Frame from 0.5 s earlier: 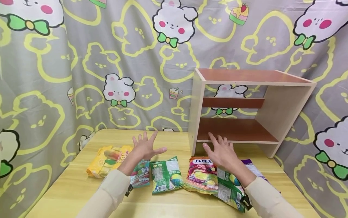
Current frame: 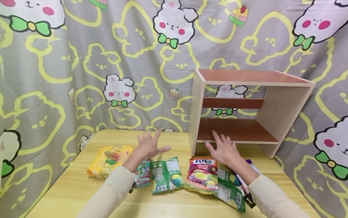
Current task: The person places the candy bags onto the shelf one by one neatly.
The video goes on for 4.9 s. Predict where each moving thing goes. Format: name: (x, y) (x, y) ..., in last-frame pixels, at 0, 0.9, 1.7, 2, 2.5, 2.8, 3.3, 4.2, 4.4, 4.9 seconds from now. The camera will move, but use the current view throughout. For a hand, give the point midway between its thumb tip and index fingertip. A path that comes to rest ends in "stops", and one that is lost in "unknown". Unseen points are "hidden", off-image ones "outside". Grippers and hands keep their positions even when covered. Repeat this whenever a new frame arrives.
wooden shelf with red-brown boards: (243, 113) (243, 113) (245, 112) (246, 112) (246, 112) (246, 111) (245, 112) (241, 112) (237, 112) (225, 111)
left hand: (165, 138) (190, 126) (196, 123) (198, 124) (197, 124) (197, 124) (197, 125) (193, 125) (190, 125) (178, 126)
right hand: (211, 138) (249, 129) (288, 134) unknown

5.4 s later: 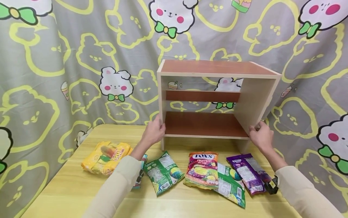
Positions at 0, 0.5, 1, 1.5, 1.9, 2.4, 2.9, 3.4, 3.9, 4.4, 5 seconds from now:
wooden shelf with red-brown boards: (212, 105) (196, 105) (186, 105) (182, 105) stops
left hand: (163, 120) (149, 122) (140, 121) (136, 121) (136, 121) (135, 121) (136, 122) (137, 120) stops
right hand: (255, 128) (240, 128) (230, 126) (226, 124) stops

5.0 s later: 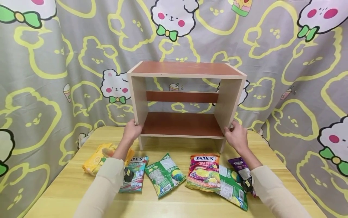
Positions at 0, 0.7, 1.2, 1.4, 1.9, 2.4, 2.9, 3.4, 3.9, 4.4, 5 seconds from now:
left hand: (140, 122) (142, 129) stops
right hand: (228, 125) (228, 126) (228, 126) (228, 126) (227, 126) (227, 126) (227, 126) (227, 127) (223, 148) (216, 164) (212, 170)

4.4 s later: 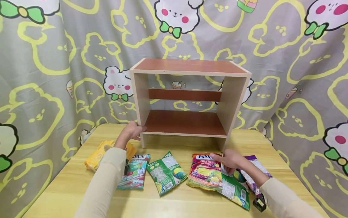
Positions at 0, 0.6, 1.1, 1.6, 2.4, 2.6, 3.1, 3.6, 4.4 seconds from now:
red and orange Fox's Fruits candy bag: (206, 171) (205, 171) (205, 169) (205, 167) (205, 165) (205, 164) (205, 164) (204, 163) (205, 159)
right hand: (218, 162) (214, 169) (212, 167) (211, 164) (211, 157) (210, 157) (209, 158) (207, 157) (208, 152)

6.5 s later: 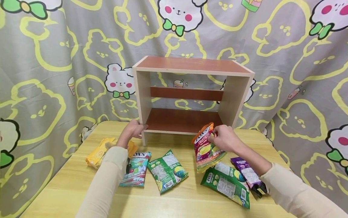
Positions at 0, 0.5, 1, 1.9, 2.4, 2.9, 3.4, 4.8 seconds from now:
red and orange Fox's Fruits candy bag: (208, 147) (208, 142) (210, 126) (213, 93) (214, 64) (219, 59) (215, 62) (207, 61)
right hand: (210, 138) (210, 132) (212, 117) (215, 79) (223, 50) (234, 46) (231, 46) (227, 57)

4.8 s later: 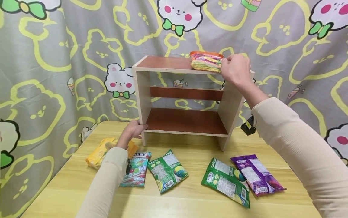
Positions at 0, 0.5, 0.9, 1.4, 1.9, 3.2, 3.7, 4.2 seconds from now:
red and orange Fox's Fruits candy bag: (207, 61) (204, 60) (208, 61) (206, 60) (190, 60) (159, 59) stops
right hand: (226, 57) (209, 55) (200, 68) (201, 70) (186, 70) (153, 72) (153, 73) (156, 72)

